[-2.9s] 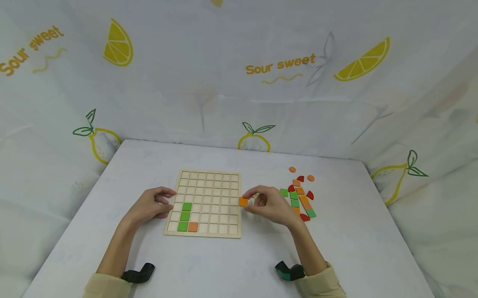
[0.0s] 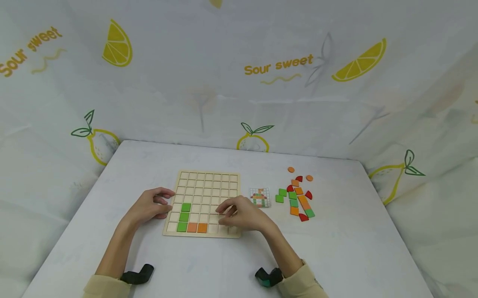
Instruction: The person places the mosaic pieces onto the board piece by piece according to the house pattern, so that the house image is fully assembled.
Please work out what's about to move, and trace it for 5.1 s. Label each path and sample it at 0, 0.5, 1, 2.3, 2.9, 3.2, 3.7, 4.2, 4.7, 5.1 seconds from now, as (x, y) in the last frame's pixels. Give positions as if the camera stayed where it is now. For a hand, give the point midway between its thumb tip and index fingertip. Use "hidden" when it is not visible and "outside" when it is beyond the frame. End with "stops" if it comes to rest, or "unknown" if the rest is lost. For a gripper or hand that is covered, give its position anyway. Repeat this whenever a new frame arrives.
green square tile: (282, 192) (282, 192) (282, 192) (282, 192) (283, 192) (283, 192) (284, 193) (282, 191) (266, 191) (252, 191)
right hand: (223, 220) (248, 204) (271, 197) (290, 193) (290, 195) (290, 195) (290, 195) (288, 194) (273, 194) (259, 196)

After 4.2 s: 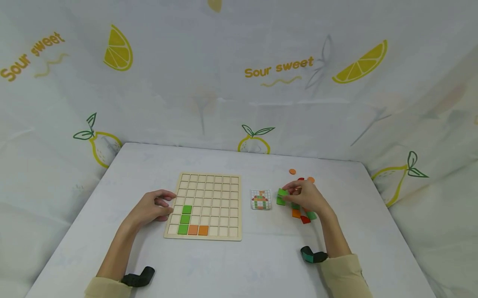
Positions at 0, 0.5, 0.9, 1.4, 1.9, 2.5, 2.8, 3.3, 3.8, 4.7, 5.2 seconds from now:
green square tile: (283, 193) (267, 193) (253, 194) (238, 198) (223, 203) (215, 208) stops
right hand: (289, 196) (274, 196) (260, 198) (244, 201) (229, 206) (220, 212) (221, 213) (222, 214) (230, 207) (270, 193) (283, 196)

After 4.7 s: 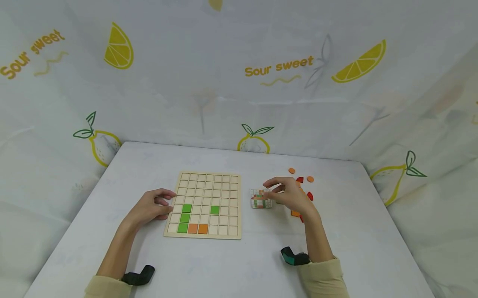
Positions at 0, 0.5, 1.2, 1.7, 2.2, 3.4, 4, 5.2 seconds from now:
green square tile: (280, 200) (280, 200) (280, 200) (280, 200) (280, 199) (261, 197) (235, 201) (214, 216)
right hand: (270, 192) (282, 195) (285, 199) (286, 201) (286, 203) (266, 200) (241, 205) (219, 219)

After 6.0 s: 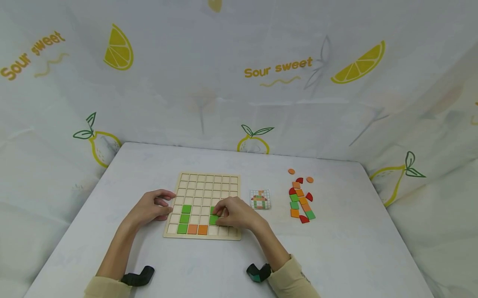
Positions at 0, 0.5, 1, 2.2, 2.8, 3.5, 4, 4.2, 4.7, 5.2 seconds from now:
green square tile: (294, 198) (294, 198) (294, 198) (294, 198) (294, 198) (294, 197) (294, 197) (294, 197) (290, 190) (262, 192)
right hand: (220, 221) (225, 218) (242, 207) (299, 192) (301, 198) (302, 200) (301, 200) (302, 200) (297, 194) (270, 196)

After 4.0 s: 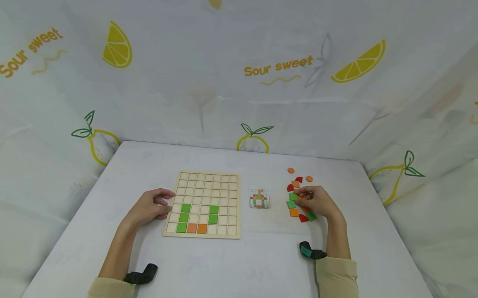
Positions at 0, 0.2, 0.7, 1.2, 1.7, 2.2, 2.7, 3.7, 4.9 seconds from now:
green square tile: (294, 196) (293, 196) (289, 189) (261, 191) (233, 203) (216, 218) (213, 225) (213, 229) (213, 229)
right hand: (301, 199) (301, 199) (296, 193) (269, 195) (240, 207) (223, 222) (219, 229) (223, 234) (295, 190)

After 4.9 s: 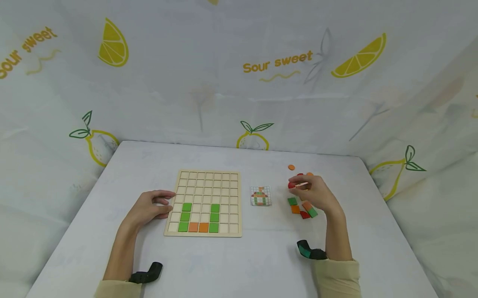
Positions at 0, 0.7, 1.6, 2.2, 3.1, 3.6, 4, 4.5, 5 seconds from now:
orange square tile: (302, 196) (302, 196) (303, 197) (303, 196) (301, 192) (285, 189) (264, 190) (251, 195) (248, 195)
right hand: (296, 188) (308, 197) (310, 198) (310, 198) (309, 196) (293, 194) (273, 193) (259, 198) (255, 198)

